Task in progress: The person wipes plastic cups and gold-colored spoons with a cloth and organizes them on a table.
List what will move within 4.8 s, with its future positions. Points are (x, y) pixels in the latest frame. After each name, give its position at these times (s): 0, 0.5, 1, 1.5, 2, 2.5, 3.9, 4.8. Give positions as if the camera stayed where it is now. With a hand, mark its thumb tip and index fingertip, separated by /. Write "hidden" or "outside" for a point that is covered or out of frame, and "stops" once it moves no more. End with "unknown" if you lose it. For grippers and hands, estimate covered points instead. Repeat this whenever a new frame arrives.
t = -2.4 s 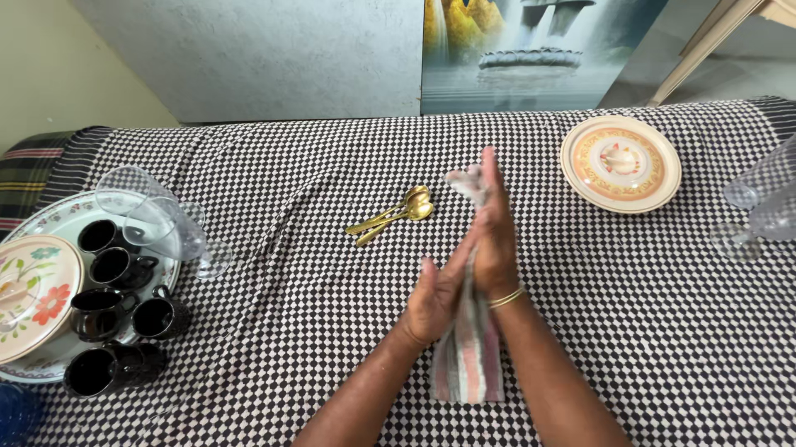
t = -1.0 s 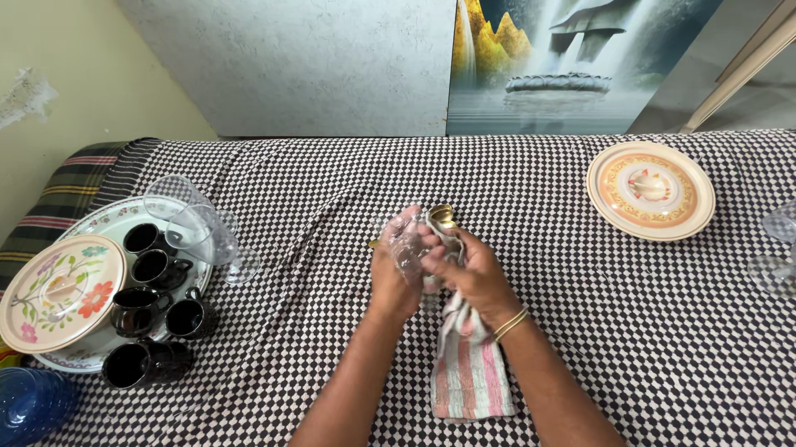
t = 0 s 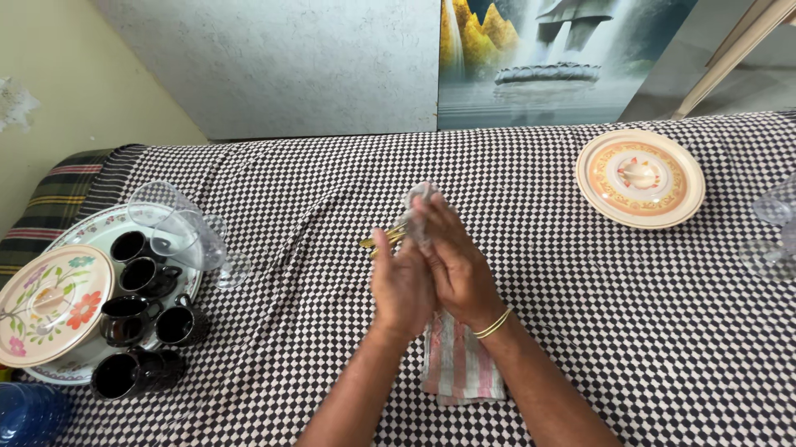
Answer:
pink and white striped cloth: (455, 345) (463, 320) (492, 312) (477, 293) stops
clear plastic sleeve: (415, 226) (341, 245) (367, 264) (383, 281) (382, 270) (389, 275) (393, 276) (397, 279)
gold spoon: (407, 226) (407, 226) (407, 226) (414, 232) (478, 208) (461, 211) (462, 217) (465, 220)
left hand: (376, 233)/(432, 207) (327, 221)/(332, 203) (370, 234)/(375, 234) (398, 243)/(406, 234) (398, 234)/(405, 232) (410, 242)/(419, 230) (417, 247)/(419, 247) (420, 247)/(427, 244)
right hand: (421, 244)/(410, 213) (449, 243)/(430, 242) (480, 228)/(488, 201) (445, 225)/(452, 223) (549, 186)/(539, 185) (532, 185)/(528, 180) (524, 187)/(524, 180) (529, 186)/(533, 178)

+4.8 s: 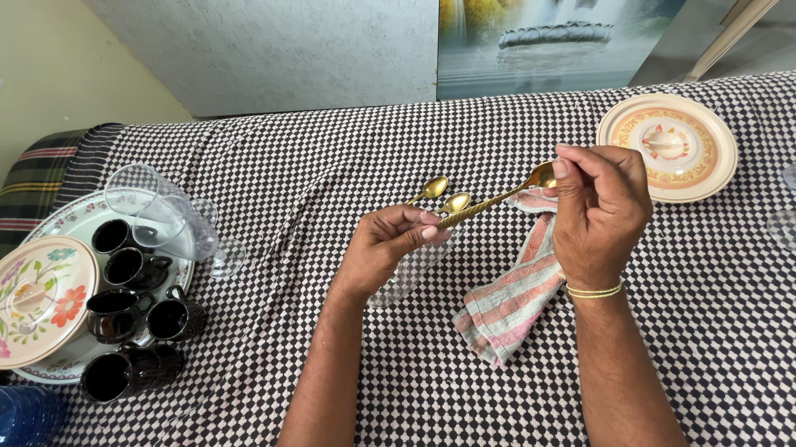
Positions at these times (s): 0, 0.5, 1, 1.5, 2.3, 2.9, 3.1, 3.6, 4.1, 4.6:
clear plastic sleeve: (408, 263) (413, 264) (409, 261) (419, 249) (420, 243) stops
gold spoon: (500, 199) (492, 207) (571, 208) (503, 277) (505, 272) (516, 280) (526, 292) (514, 208) (505, 199) (463, 212)
left hand: (432, 228)/(439, 225) (440, 239)/(449, 229) (424, 214)/(435, 215) (436, 222)/(440, 220) (456, 264)/(436, 209) (444, 257)/(437, 202) (442, 257)/(438, 204) (441, 253)/(436, 203) (446, 251)/(442, 204) (448, 242)/(435, 199)
right hand: (556, 160)/(560, 152) (536, 167)/(544, 156) (593, 159)/(583, 145) (467, 230)/(455, 211) (463, 231)/(450, 230) (469, 228)/(455, 228) (470, 236)/(451, 228) (557, 172)/(547, 149) (540, 167)/(543, 155) (481, 189)/(491, 178)

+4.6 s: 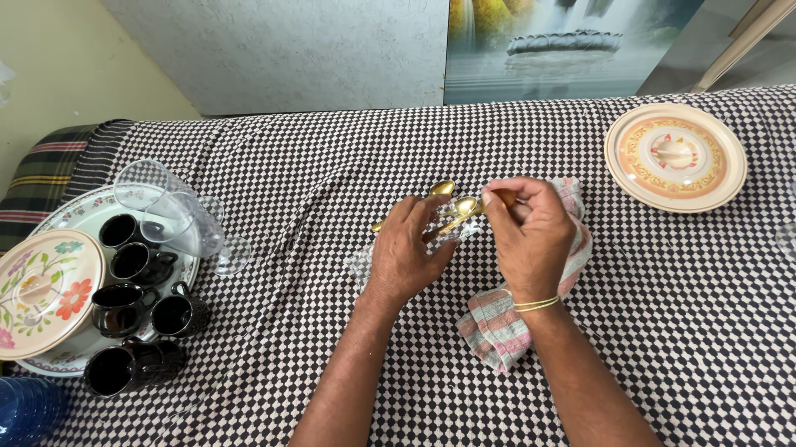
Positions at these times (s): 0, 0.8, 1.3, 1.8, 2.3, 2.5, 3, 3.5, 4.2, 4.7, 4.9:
pink and white striped cloth: (502, 313) (502, 313) (502, 313) (502, 313) (502, 313) (502, 313) (502, 313) (502, 313) (529, 280) (500, 269) (493, 277)
clear plastic sleeve: (427, 242) (411, 245) (396, 243) (401, 243) (392, 246) (393, 248) (403, 247) (397, 251) (403, 263) stops
gold spoon: (470, 215) (424, 225) (410, 228) (416, 234) (416, 237) (417, 238) hidden hidden hidden hidden hidden
gold spoon: (450, 214) (450, 214) (450, 214) (490, 181) (492, 199) (485, 205) (441, 233) (430, 245) (409, 267) stops
gold spoon: (418, 204) (418, 204) (418, 204) (418, 204) (418, 204) (418, 204) (418, 204) (418, 204) (415, 205) (461, 197) (491, 226)
left hand: (454, 245)/(442, 202) (446, 236)/(434, 193) (435, 229)/(422, 192) (439, 242)/(432, 204) (439, 246)/(429, 206) (441, 247)/(432, 206) (447, 252)/(437, 210) (438, 245)/(431, 213) (400, 220)/(401, 206) (437, 225)/(444, 219) (465, 242)/(471, 230)
right hand: (488, 193)/(499, 181) (460, 227)/(448, 210) (472, 207)/(477, 187) (539, 171)/(534, 164) (549, 175)/(540, 163) (532, 178)/(526, 171) (467, 213)/(469, 193) (452, 232)/(451, 226) (532, 247)/(551, 209) (500, 181)/(498, 169) (482, 187)/(482, 167)

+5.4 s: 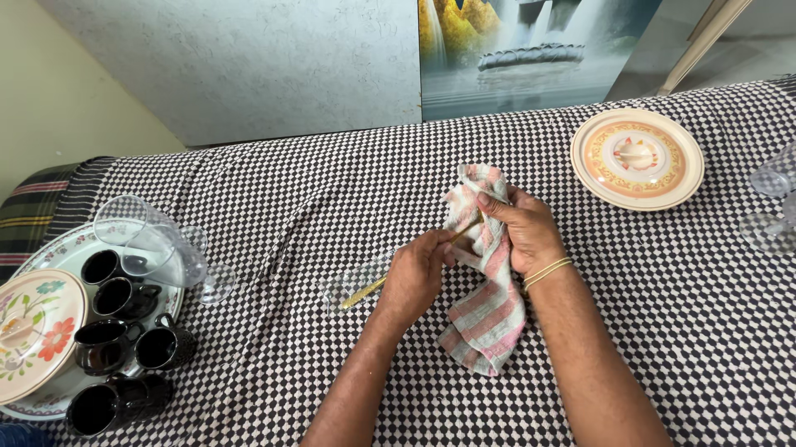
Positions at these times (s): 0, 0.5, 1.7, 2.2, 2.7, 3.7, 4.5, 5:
pink and white striped cloth: (491, 271) (502, 248) (487, 303) stops
clear plastic sleeve: (371, 281) (371, 281) (393, 264) (388, 250) (385, 253) (387, 252) (390, 253) (423, 257)
gold spoon: (376, 286) (376, 286) (390, 268) (381, 258) (383, 261) hidden hidden hidden
gold spoon: (458, 232) (416, 213) (523, 168) (455, 215) (464, 225) (409, 237) hidden hidden
left hand: (444, 244)/(453, 240) (395, 225)/(409, 226) (419, 285)/(403, 236) (387, 266)/(389, 244) (390, 265)/(394, 242) (420, 244)/(409, 226) (418, 250)/(401, 224) (433, 263)/(418, 263)
right hand: (482, 196)/(481, 189) (541, 158)/(510, 154) (534, 155)/(523, 162) (475, 210)/(474, 211) (479, 215)/(475, 216) (431, 216)/(438, 206) (409, 242)/(414, 235) (446, 226)/(447, 221)

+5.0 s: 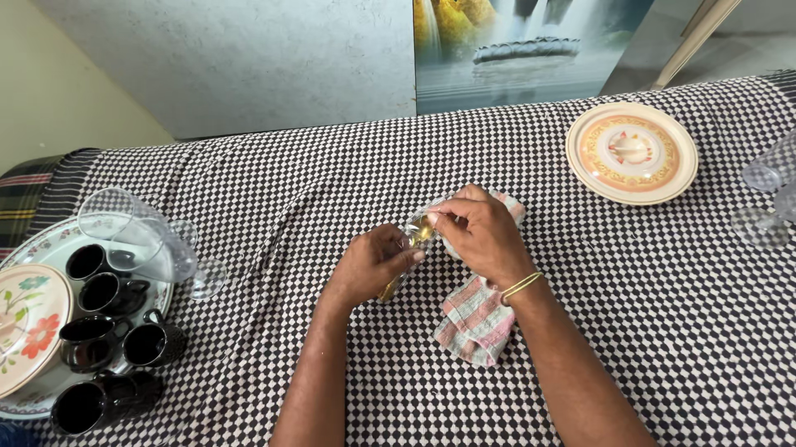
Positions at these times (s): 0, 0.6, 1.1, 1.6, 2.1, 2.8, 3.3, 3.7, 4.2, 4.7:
pink and white striped cloth: (478, 296) (478, 296) (478, 296) (478, 296) (467, 276) (444, 297) (466, 289) (418, 294) stops
clear plastic sleeve: (408, 248) (458, 217) (673, 208) stops
clear plastic goblet cup: (154, 251) (154, 251) (154, 251) (154, 251) (154, 251) (206, 232) (370, 203) (379, 229) (222, 237) (217, 239)
clear plastic goblet base: (206, 279) (206, 279) (206, 279) (206, 279) (206, 279) (337, 235) (435, 202) (448, 231) (474, 199) (435, 216)
left hand: (419, 255)/(405, 255) (455, 242)/(449, 220) (638, 249)/(628, 212) (654, 234)/(652, 232) (380, 232)/(375, 232) (227, 242)/(222, 242) (360, 229)/(367, 228) (373, 242)/(359, 220) (216, 233)/(196, 247) (257, 254)/(210, 286)
right hand: (432, 217)/(432, 213) (468, 184)/(490, 158) (685, 145)/(703, 139) (663, 155)/(680, 130) (461, 282)/(477, 239) (415, 273)/(430, 224) (460, 264)/(470, 215) (431, 248)/(433, 234) (456, 207)/(466, 181) (424, 213)/(427, 204)

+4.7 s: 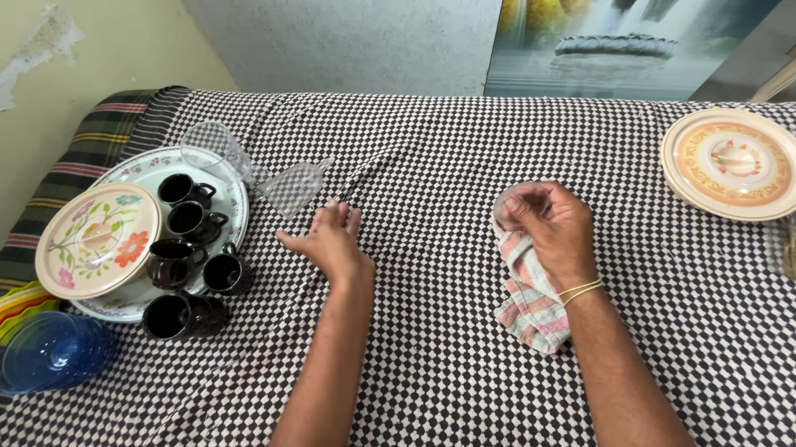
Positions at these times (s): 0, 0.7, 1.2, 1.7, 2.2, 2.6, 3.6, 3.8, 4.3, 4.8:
pink and white striped cloth: (530, 281) (530, 281) (540, 281) (511, 252) (517, 268) (505, 221) (510, 241) (504, 234) (498, 218) (496, 225)
clear plastic goblet base: (517, 206) (483, 230) (450, 215) (483, 221) hidden hidden (467, 216) (471, 216) hidden hidden
left hand: (332, 211)/(281, 233) (459, 221)/(498, 236) (434, 206)/(444, 193) (477, 231)/(474, 206) (466, 223)/(475, 197) (455, 218)/(472, 192) (469, 224)/(466, 196) (472, 226)/(466, 200) (451, 218)/(482, 220) (445, 219)/(472, 220)
right hand: (508, 201)/(513, 192) (490, 214)/(468, 210) (513, 240)/(515, 222) (493, 213)/(494, 188) (490, 231)/(485, 218) (478, 234)/(466, 200) (478, 234)/(493, 225) (479, 234)/(493, 234) (468, 229)/(469, 186) (463, 235)/(464, 198)

